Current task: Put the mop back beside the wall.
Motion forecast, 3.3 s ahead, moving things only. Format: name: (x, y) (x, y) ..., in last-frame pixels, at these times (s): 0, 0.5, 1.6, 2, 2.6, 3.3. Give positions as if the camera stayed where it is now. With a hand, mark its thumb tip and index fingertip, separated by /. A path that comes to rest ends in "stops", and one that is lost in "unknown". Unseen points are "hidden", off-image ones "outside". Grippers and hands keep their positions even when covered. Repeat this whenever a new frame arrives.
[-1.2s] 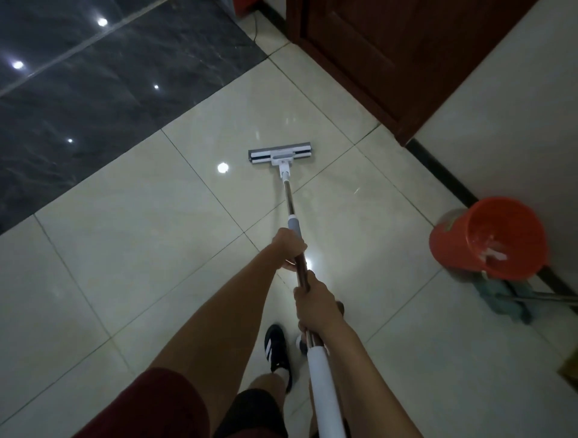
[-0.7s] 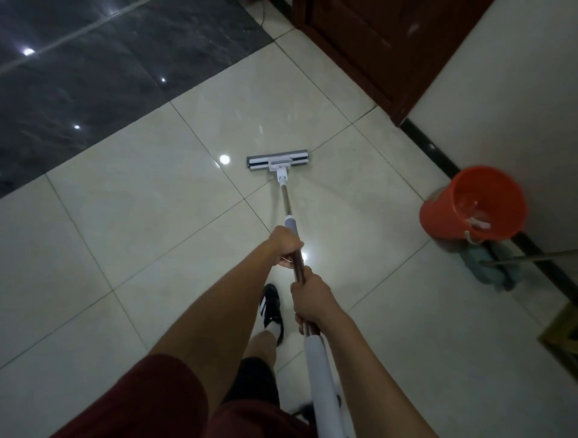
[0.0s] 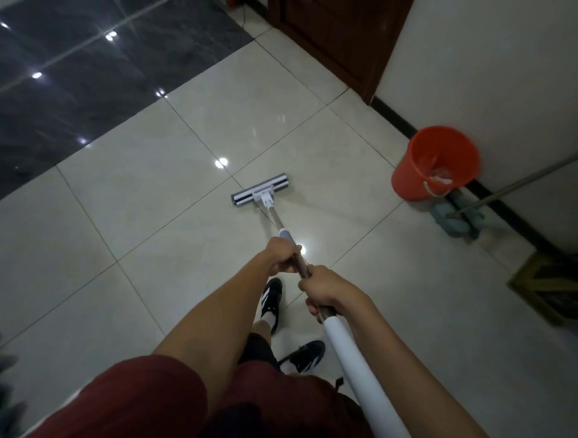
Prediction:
white and metal sponge mop: (286, 237) (313, 206) (382, 62) outside outside outside
left hand: (300, 250)/(296, 254) (306, 214)/(318, 214) (373, 94)/(372, 89) (419, 24)/(413, 26) outside outside
right hand: (310, 289)/(301, 284) (352, 227)/(341, 226) outside outside outside outside

